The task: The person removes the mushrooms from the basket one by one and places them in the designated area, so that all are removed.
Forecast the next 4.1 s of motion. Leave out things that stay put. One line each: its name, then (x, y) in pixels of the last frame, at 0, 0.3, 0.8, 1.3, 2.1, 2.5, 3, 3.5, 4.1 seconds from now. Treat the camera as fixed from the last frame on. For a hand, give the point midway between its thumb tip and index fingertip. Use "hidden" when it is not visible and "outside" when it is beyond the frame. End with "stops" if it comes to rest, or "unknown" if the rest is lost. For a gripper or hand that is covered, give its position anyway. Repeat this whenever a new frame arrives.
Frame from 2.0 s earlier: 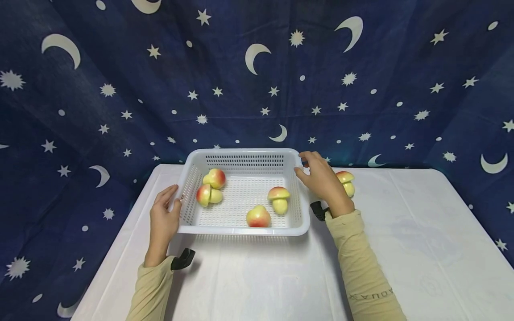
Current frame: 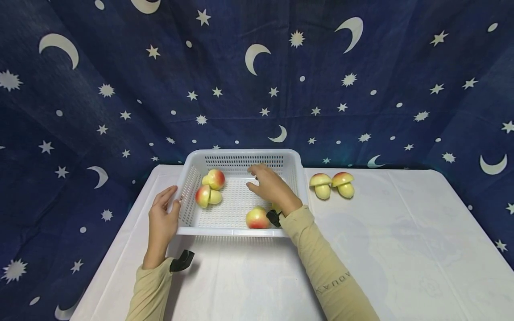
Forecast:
yellow toy mushroom with red cap: (208, 196) (208, 196) (208, 196) (208, 196) (207, 197) (206, 204) (205, 206) (207, 204) (210, 200)
right hand: (248, 179) (241, 181) (227, 187) (216, 189) (206, 195) (204, 200) (202, 205) (205, 202) (210, 198)

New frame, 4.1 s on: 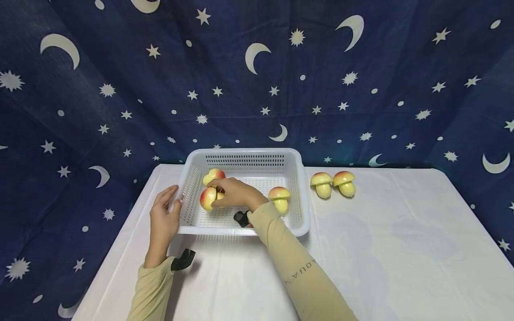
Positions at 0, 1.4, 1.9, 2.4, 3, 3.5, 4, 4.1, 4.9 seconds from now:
yellow toy mushroom with red cap: (210, 199) (246, 188) (260, 187) (278, 185) (291, 184) (296, 182) (306, 180) (308, 179) (323, 179)
right hand: (211, 197) (245, 188) (260, 186) (278, 184) (291, 183) (297, 181) (307, 180) (309, 180) (325, 178)

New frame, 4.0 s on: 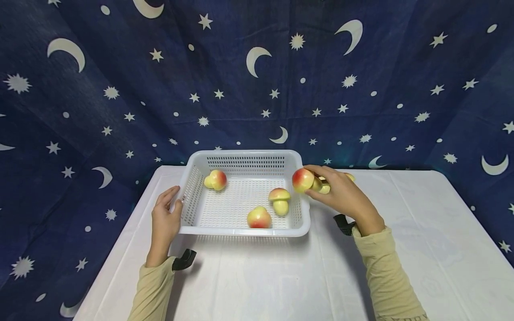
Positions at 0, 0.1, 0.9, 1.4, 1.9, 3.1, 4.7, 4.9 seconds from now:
yellow toy mushroom with red cap: (306, 181) (308, 180) (323, 179) (333, 178) (342, 176) (362, 173) (369, 179) (368, 180)
right hand: (307, 181) (309, 181) (325, 179) (335, 178) (344, 177) (368, 171) (376, 175) (375, 176)

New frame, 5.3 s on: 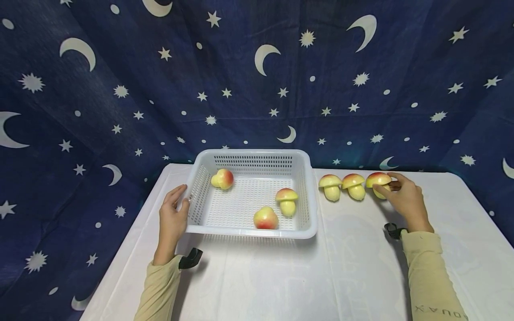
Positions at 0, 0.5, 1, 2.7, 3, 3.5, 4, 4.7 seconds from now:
right hand: (385, 180) (384, 179) (384, 179) (366, 173) (356, 173) (337, 167) (315, 164) (295, 161)

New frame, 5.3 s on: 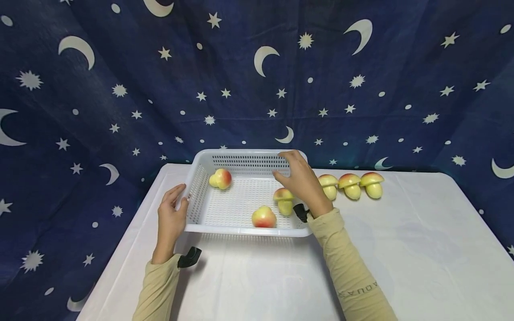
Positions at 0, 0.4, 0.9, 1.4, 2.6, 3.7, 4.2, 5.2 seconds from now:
right hand: (277, 164) (266, 166) (257, 167) (246, 170) (225, 173) (217, 174) (217, 178) (218, 180)

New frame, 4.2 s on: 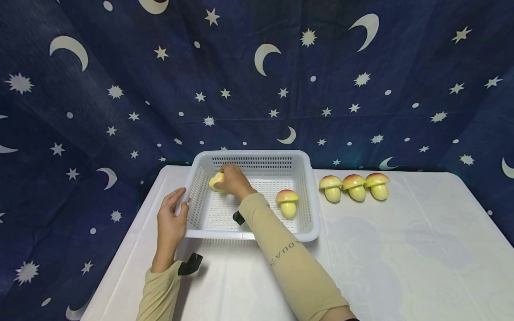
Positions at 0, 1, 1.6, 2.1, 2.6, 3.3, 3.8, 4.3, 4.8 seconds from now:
yellow toy mushroom with red cap: (219, 182) (219, 184) (218, 177) (221, 173) (238, 171) (252, 173) (264, 175) (274, 175) (288, 176)
right hand: (218, 180) (218, 183) (217, 178) (221, 174) (236, 172) (250, 173) (262, 176) (273, 176) (287, 177)

